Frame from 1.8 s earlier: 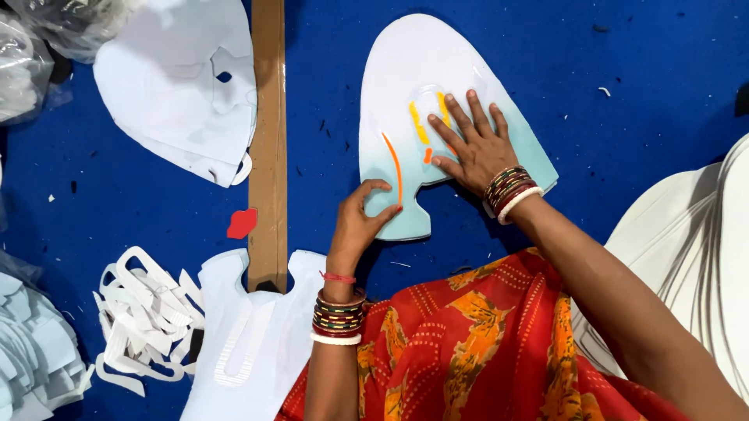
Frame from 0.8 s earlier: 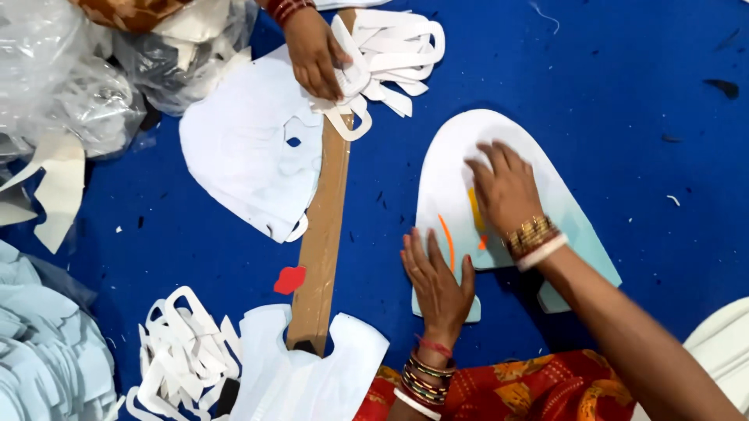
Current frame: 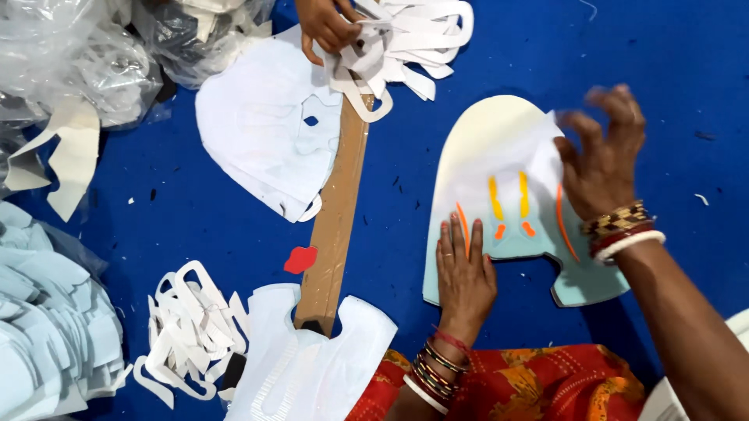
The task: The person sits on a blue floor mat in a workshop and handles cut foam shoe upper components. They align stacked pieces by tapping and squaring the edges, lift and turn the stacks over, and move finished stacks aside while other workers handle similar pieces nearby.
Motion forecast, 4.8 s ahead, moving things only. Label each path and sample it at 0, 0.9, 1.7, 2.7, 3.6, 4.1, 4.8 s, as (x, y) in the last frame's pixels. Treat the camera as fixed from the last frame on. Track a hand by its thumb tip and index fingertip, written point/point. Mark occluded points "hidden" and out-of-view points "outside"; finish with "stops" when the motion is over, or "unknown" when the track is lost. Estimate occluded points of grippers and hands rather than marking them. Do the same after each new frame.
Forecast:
white and teal shoe upper with orange stripes: (515, 210) (526, 205) (527, 208) (547, 194) (621, 310) hidden hidden
cream foam shoe upper lining: outside outside outside outside (672, 238) (518, 209) (398, 372)
white and teal shoe upper with orange stripes: (298, 368) (298, 368) (298, 368) (298, 368) (298, 368) (298, 368) (292, 403)
left hand: (488, 256)/(478, 221) (492, 204)/(474, 164) (502, 192)/(473, 151) (505, 232)/(483, 188) (492, 267)/(483, 238) (457, 265)/(433, 240) outside
right hand: (554, 142)/(560, 120) (497, 218)/(496, 177) (473, 160)/(461, 127) outside outside (568, 187)/(579, 159) outside/(327, 399)

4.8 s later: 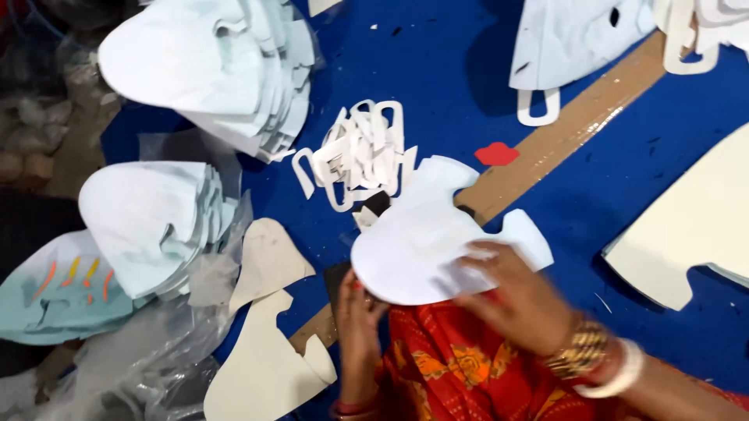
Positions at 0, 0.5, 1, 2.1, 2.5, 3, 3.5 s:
white and teal shoe upper with orange stripes: (433, 240) (455, 230) (454, 231) (458, 232) (454, 234) (454, 246) (453, 251)
left hand: (356, 284)/(358, 266) (448, 276)/(429, 261) (447, 271)/(437, 262) (432, 278)/(426, 279) (449, 278)/(443, 274) (442, 310)/(441, 296) (444, 314)/(442, 302)
right hand: (473, 294)/(472, 255) (462, 263)/(449, 264) (463, 267)/(457, 263) (483, 250)/(476, 252) (466, 271)/(461, 273) (484, 254)/(489, 245) (436, 314)/(434, 281)

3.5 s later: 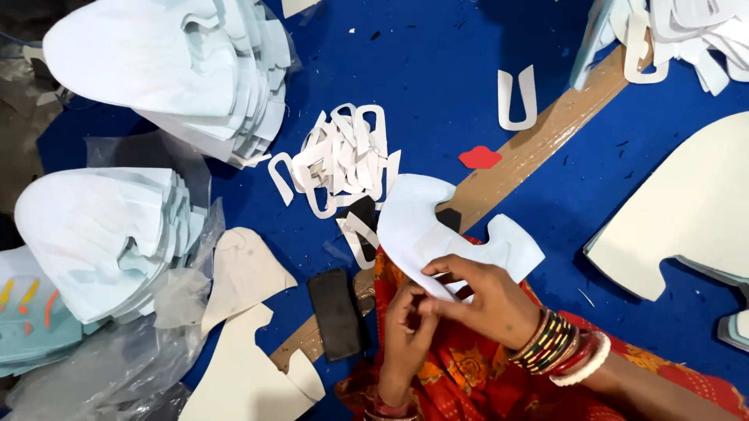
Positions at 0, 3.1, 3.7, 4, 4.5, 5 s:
white and teal shoe upper with orange stripes: (442, 243) outside outside (721, 296) (610, 262) (678, 291)
right hand: (428, 305)/(426, 272) outside outside outside (578, 340)/(655, 299) outside

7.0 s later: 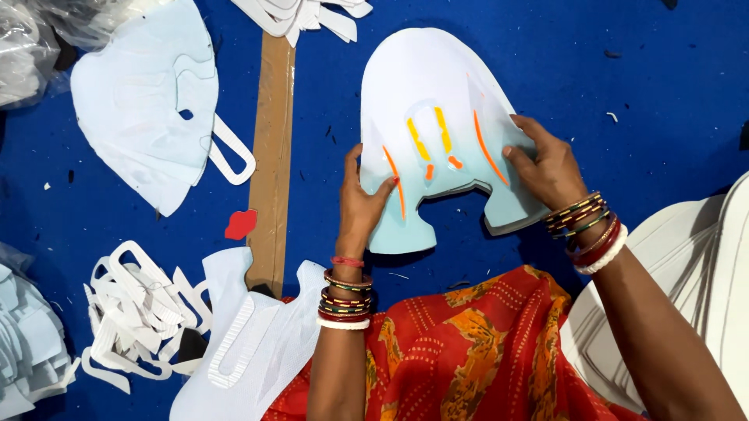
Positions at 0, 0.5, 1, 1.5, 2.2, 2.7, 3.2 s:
white and teal shoe upper with orange stripes: (435, 138) (439, 139) (442, 138) (457, 134) (458, 140) (451, 135) (426, 94)
left hand: (396, 181)/(365, 144) (398, 182)/(362, 145) (399, 182)/(365, 144) (410, 226)/(392, 190) (409, 225)/(396, 211) (412, 191)/(390, 178) (442, 178)/(373, 140)
right hand: (504, 149)/(513, 118) (500, 167)/(515, 113) (497, 174)/(525, 99) (439, 162)/(440, 116) (439, 164)/(440, 119) (447, 164)/(443, 120) (437, 182)/(423, 141)

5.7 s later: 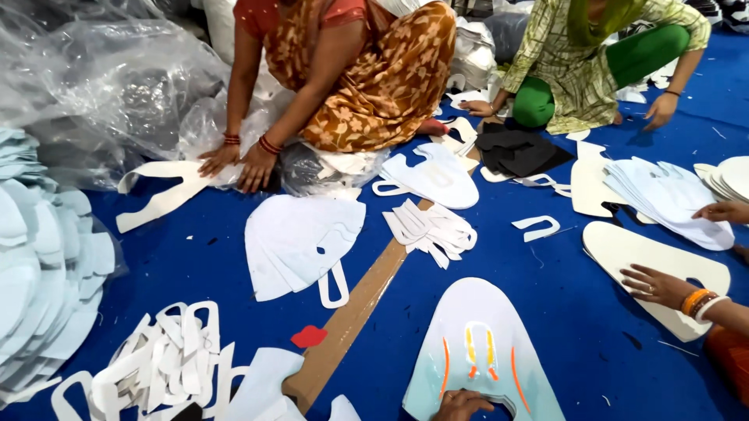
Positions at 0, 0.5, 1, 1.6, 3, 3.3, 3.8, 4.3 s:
cream foam shoe upper lining: hidden hidden (591, 393) (460, 359) (460, 351) stops
white and teal shoe upper with orange stripes: (275, 392) (275, 392) (275, 392) (275, 392) outside outside outside outside

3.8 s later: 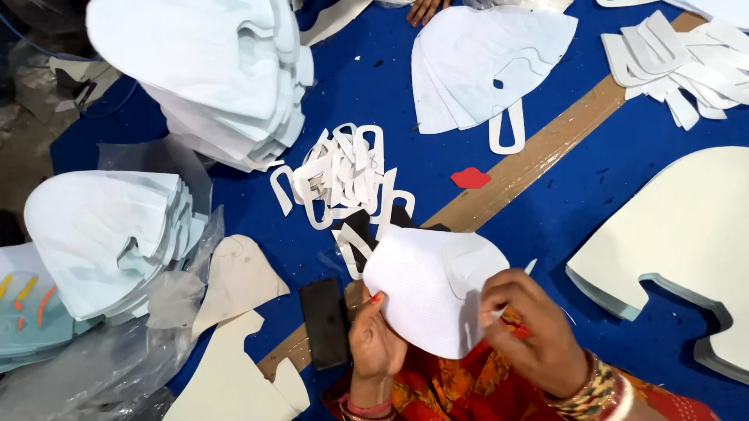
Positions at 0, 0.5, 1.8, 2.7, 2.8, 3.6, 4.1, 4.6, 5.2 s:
white and teal shoe upper with orange stripes: (431, 290) (425, 287) (569, 278) outside outside (733, 259) (727, 264) (732, 267) (742, 266)
left hand: (377, 296)/(388, 262) (372, 297)/(381, 262) (483, 294)/(492, 252) (671, 241)/(660, 233) (671, 232)/(666, 220) (654, 275)/(638, 231) stops
right hand: (484, 323)/(485, 312) (489, 321)/(485, 305) (602, 324)/(643, 279) outside outside outside outside (748, 322)/outside (745, 382)/outside

